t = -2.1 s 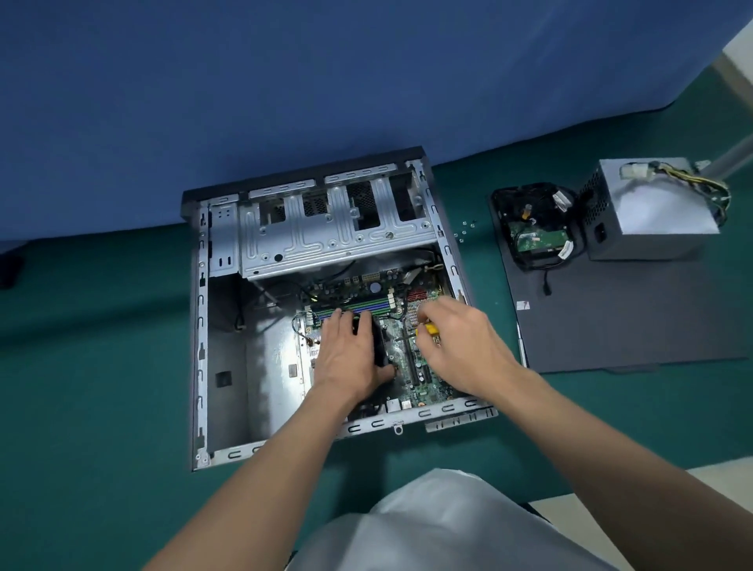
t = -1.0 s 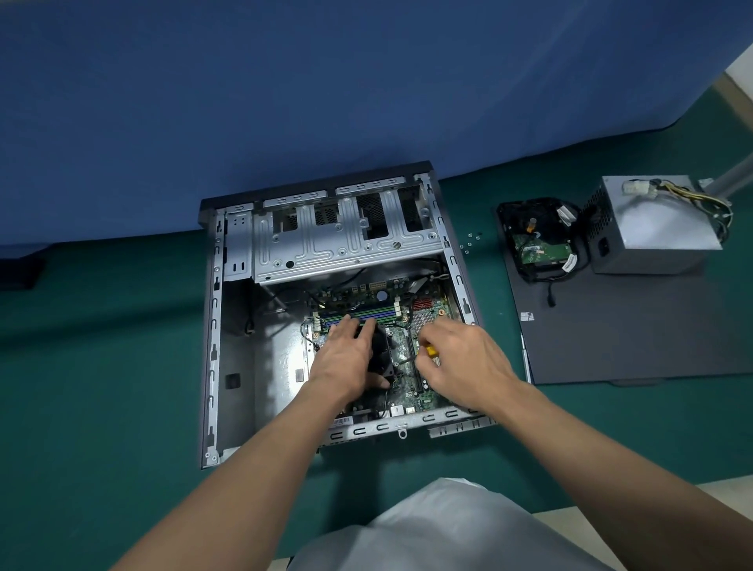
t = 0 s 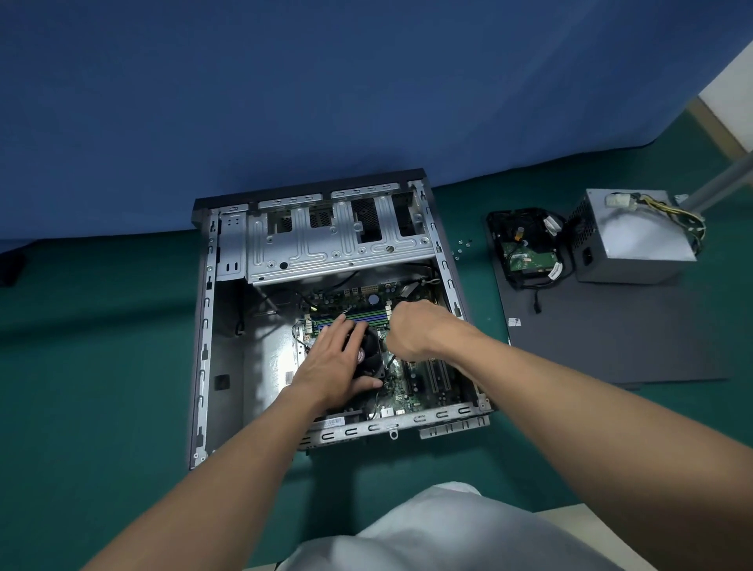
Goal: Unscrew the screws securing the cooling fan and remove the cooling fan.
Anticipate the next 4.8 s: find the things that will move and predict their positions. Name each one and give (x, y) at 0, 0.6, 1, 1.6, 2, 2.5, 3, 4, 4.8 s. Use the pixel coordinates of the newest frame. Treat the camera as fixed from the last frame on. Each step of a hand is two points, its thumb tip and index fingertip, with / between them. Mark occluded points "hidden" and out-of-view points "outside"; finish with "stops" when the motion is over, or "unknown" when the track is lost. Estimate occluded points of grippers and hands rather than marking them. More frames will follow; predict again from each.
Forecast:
yellow-handled screwdriver: (408, 355) (397, 356) (389, 356) (386, 358) (382, 346) hidden hidden (402, 346) (392, 356)
right hand: (395, 332)/(399, 337) (387, 343)/(394, 349) (389, 338)/(404, 344) (390, 337)/(396, 346) (374, 346)/(395, 347) (378, 340)/(390, 344) (383, 348)/(397, 348) (399, 332)/(404, 344) (397, 341)/(400, 348)

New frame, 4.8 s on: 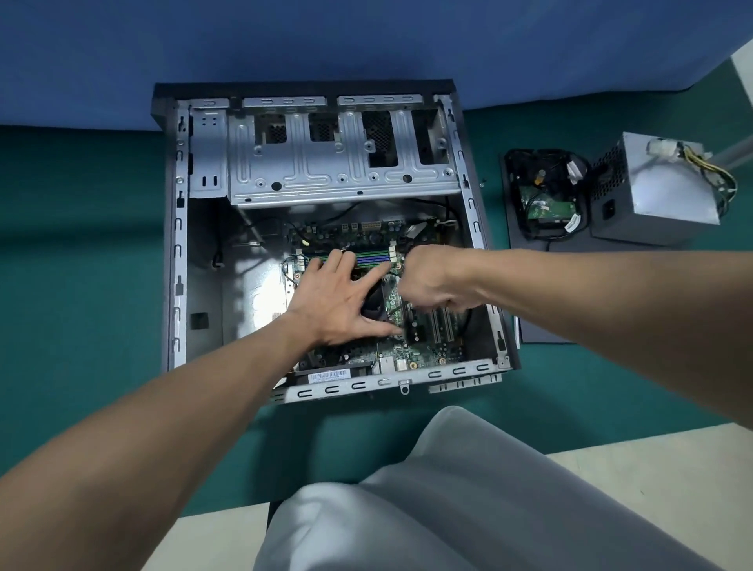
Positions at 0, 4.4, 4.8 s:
left hand: (398, 325)/(380, 257) (390, 323)/(364, 269) (391, 322)/(365, 265)

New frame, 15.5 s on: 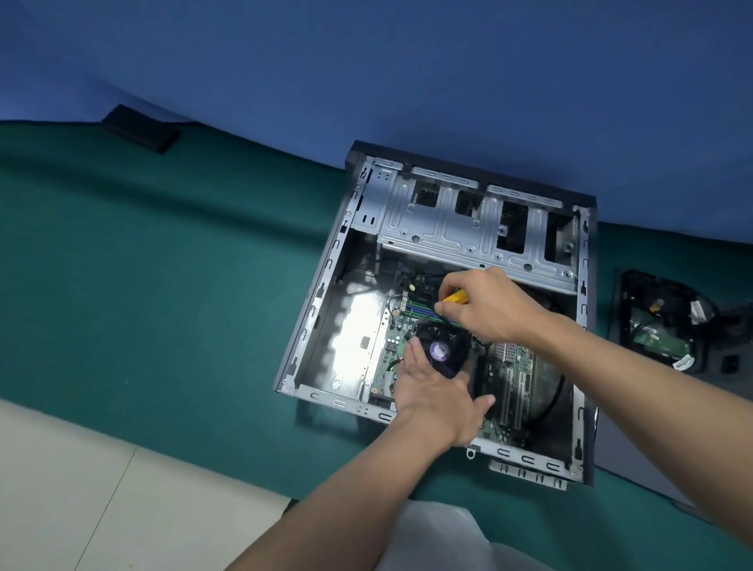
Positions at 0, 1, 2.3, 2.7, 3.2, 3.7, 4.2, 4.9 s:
yellow-handled screwdriver: (454, 298) (452, 293) (426, 309) (425, 309) (424, 308) (422, 307) (426, 306) hidden
left hand: (488, 391)/(461, 358) (484, 390)/(466, 353) (481, 392)/(461, 357) (480, 392)/(460, 358) (480, 391)/(456, 364) (472, 390)/(452, 354) (472, 393)/(451, 365) (478, 391)/(452, 368)
right hand: (433, 303)/(441, 306) (433, 300)/(441, 304) (418, 292)/(428, 302) (401, 307)/(415, 306) (407, 309)/(425, 307) (423, 241)/(425, 275) (401, 266)/(435, 300) (404, 305)/(418, 303)

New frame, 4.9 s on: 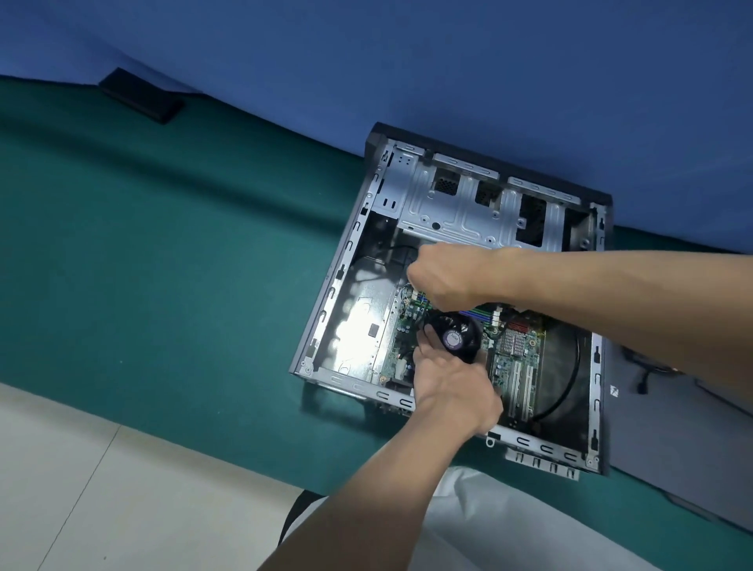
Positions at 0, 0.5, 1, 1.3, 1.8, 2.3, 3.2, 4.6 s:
left hand: (492, 381)/(464, 358) (487, 383)/(473, 348) (485, 382)/(454, 361) (483, 385)/(472, 351) (482, 384)/(471, 348) (479, 389)/(470, 356) stops
right hand: (424, 291)/(441, 289) (427, 295)/(450, 297) (441, 282)/(451, 294) (429, 287)/(447, 292) (437, 288)/(450, 294) (438, 281)/(445, 293) (437, 282)/(450, 291) (438, 288)/(453, 295)

